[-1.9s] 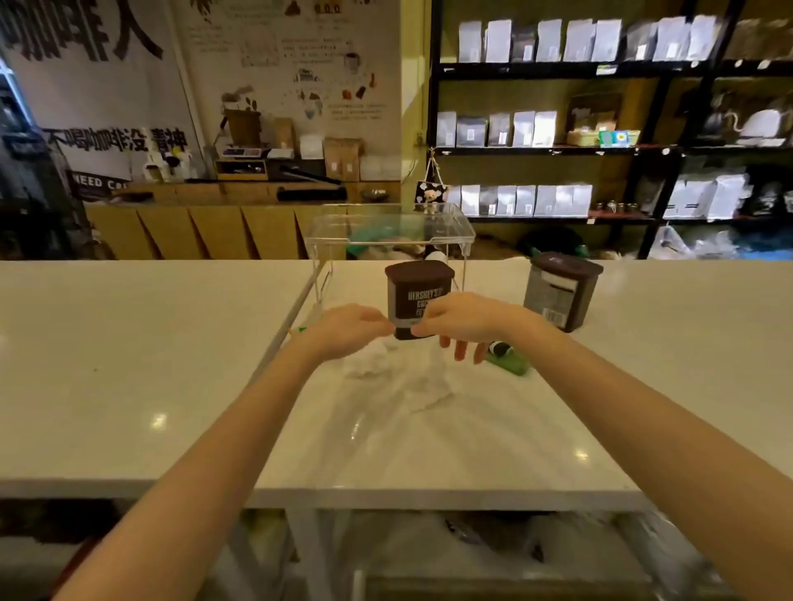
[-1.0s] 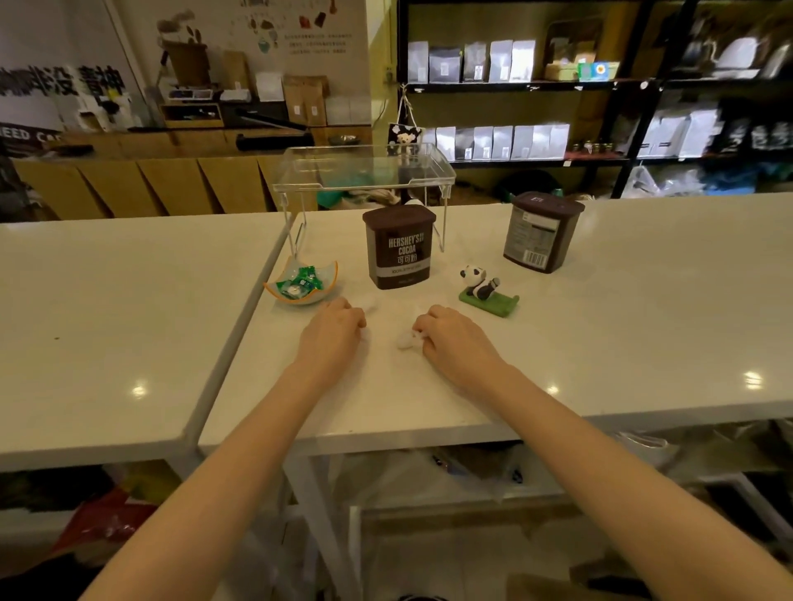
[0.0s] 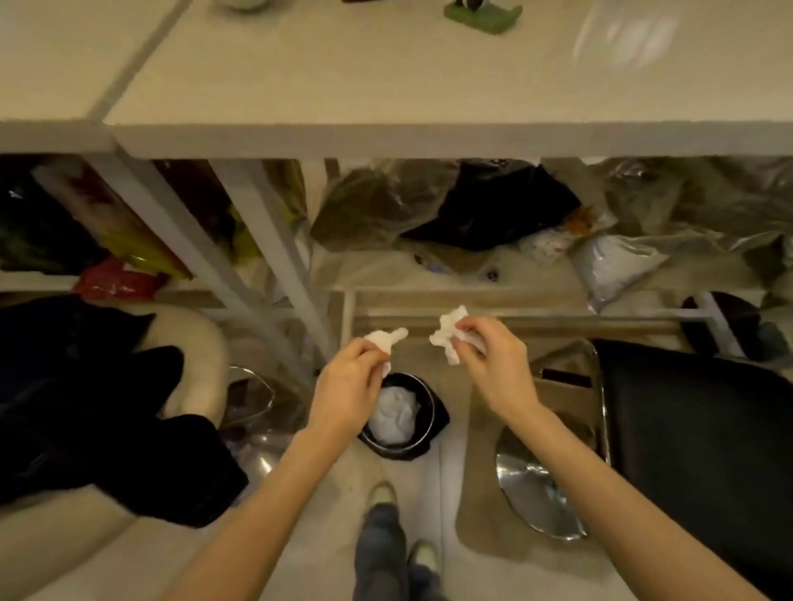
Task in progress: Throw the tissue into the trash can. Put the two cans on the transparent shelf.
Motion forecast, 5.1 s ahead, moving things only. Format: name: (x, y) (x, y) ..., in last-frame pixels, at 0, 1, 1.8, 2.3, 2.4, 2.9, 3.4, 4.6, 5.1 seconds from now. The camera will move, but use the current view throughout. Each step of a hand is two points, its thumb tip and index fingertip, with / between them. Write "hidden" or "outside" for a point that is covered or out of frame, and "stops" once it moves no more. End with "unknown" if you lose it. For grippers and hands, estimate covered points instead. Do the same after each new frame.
crumpled white tissue: (454, 335) (407, 408) hidden hidden hidden hidden hidden hidden hidden
left hand: (379, 365)/(385, 361) (386, 418)/(383, 407) (415, 282)/(415, 267) outside outside outside outside outside outside
right hand: (456, 340)/(456, 330) (407, 412)/(408, 398) (441, 287)/(437, 267) outside outside outside outside outside outside

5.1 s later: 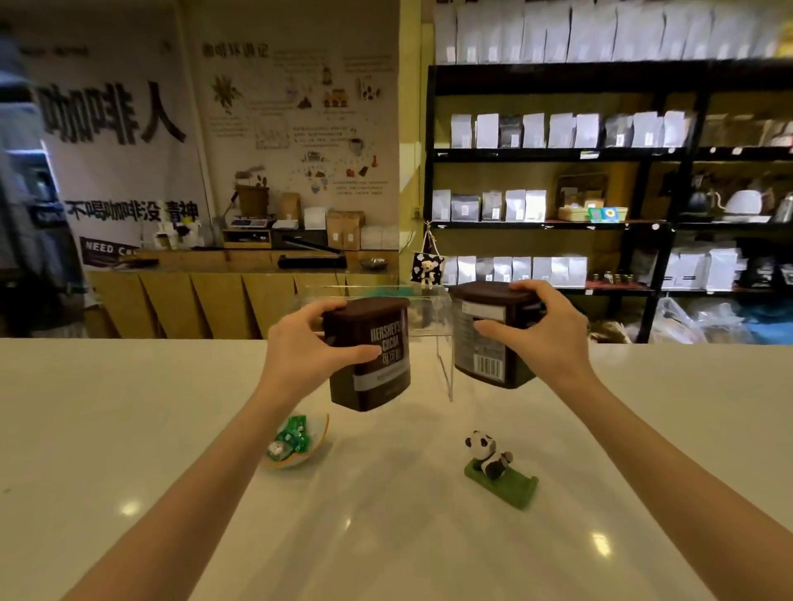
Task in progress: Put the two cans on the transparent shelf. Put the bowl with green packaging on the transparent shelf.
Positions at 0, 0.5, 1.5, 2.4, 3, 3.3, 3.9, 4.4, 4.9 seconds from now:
brown Hershey's cocoa can: (368, 353) (324, 276) (317, 280) stops
brown Hershey's cocoa can: (494, 333) (400, 267) (360, 282) stops
bowl with green packets: (295, 441) (295, 441) (295, 441) (295, 441) (295, 441) (295, 441) (294, 436) (290, 443) (321, 381)
left hand: (378, 349)/(350, 300) (339, 267)/(306, 233) (331, 275)/(302, 249) (330, 274)/(304, 248) (337, 289)/(290, 238) (324, 288)/(312, 263) (322, 434)/(280, 379) (316, 453)/(266, 404) (346, 391)/(306, 350)
right hand: (481, 323)/(510, 286) (384, 251)/(412, 227) (344, 269)/(373, 250) (347, 273)/(365, 246) (351, 281)/(369, 240) (352, 278)/(361, 242) (333, 387)/(336, 375) (325, 422)/(317, 431) (357, 367)/(347, 370)

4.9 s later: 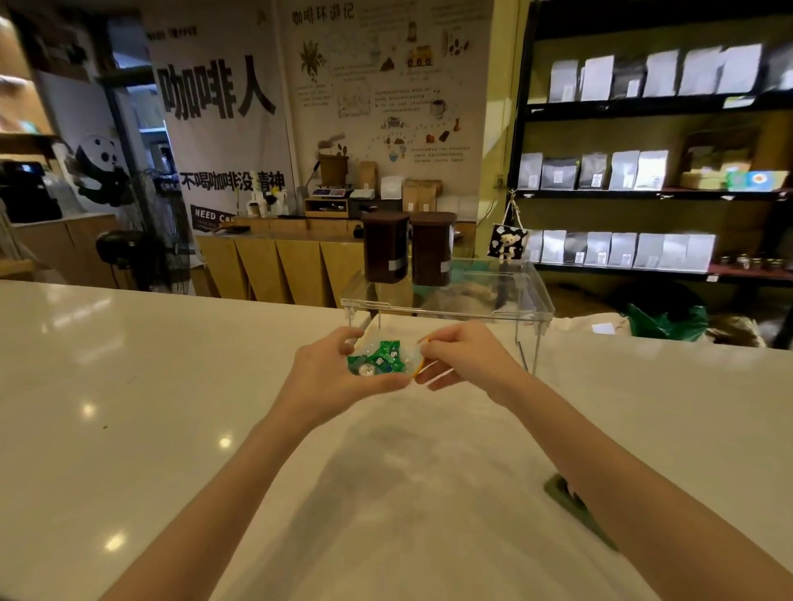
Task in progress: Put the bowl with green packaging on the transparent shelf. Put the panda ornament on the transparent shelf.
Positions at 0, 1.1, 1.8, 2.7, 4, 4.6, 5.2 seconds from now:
bowl with green packets: (383, 359) (507, 263) stops
panda ornament on green base: (572, 498) (572, 498) (572, 498) (572, 498) (577, 454) (516, 281) (494, 286)
left hand: (410, 376)/(368, 324) (541, 254)/(500, 248) (541, 260)/(498, 256) (553, 272)/(546, 256) (589, 467)/(571, 414) (529, 282)/(507, 247) (515, 277)/(489, 263)
right hand: (423, 349)/(412, 350) (534, 253)/(527, 257) (532, 252)/(530, 247) (574, 280)/(565, 270) (610, 494)/(608, 465) (541, 300)/(537, 279) (523, 294)/(514, 288)

